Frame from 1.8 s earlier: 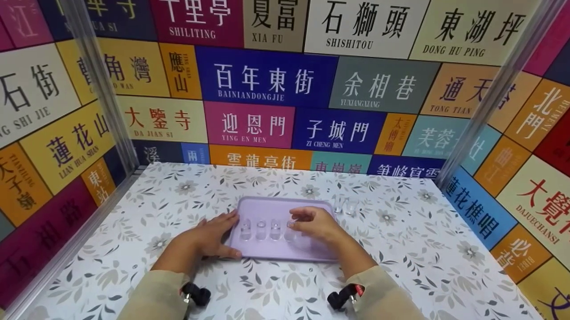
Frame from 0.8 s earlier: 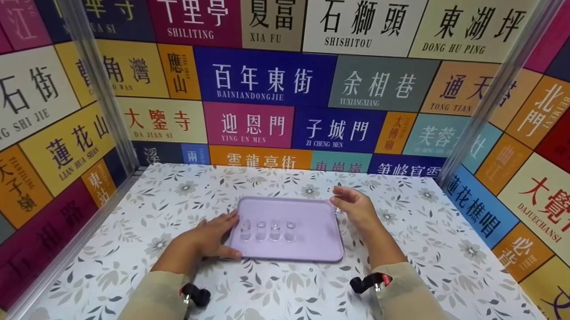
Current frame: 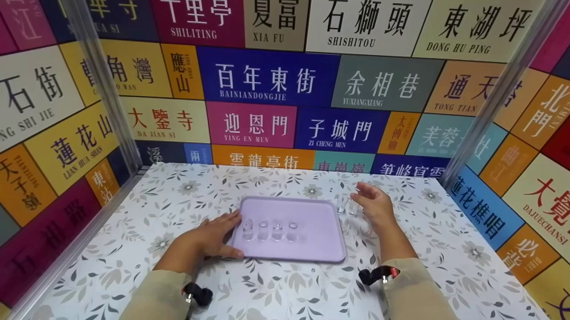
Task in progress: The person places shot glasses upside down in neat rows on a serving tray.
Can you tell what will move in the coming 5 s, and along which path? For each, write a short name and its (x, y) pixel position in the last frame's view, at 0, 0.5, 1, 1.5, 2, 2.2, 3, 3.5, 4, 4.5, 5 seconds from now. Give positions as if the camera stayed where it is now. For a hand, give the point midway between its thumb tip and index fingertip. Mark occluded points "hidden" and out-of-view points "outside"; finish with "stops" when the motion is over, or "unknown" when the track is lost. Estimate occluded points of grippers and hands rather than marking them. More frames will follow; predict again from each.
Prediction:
clear shot glass: (354, 208) (354, 208) (353, 207) (355, 206) (360, 202) (358, 198) (341, 197) (331, 202) (316, 212) (307, 222) (306, 229)
right hand: (359, 185) (359, 196) (357, 202) (360, 200) (365, 193) (363, 191) (352, 188) (338, 194) (320, 204) (310, 214) (308, 220)

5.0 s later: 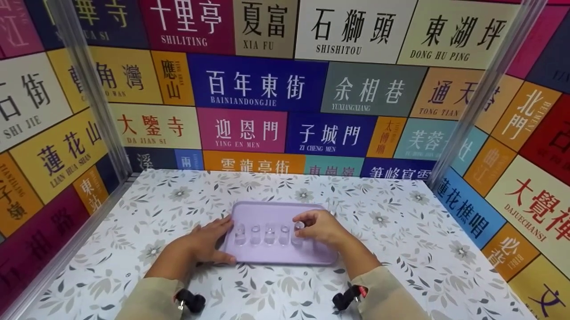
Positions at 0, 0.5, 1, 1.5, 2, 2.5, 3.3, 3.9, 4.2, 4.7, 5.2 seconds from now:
clear shot glass: (332, 210) (332, 210) (332, 210) (332, 210) (332, 210) (332, 210) (332, 209) (332, 208) (332, 208) (325, 203) (318, 208)
right hand: (300, 224) (300, 227) (300, 217) (308, 201) (327, 189) (339, 189) (337, 206) (336, 205) (336, 203) (328, 203) (323, 207)

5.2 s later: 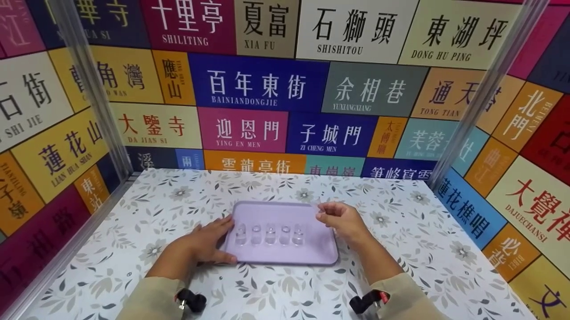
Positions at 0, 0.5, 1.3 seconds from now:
clear shot glass: (319, 208) (317, 214) (314, 222)

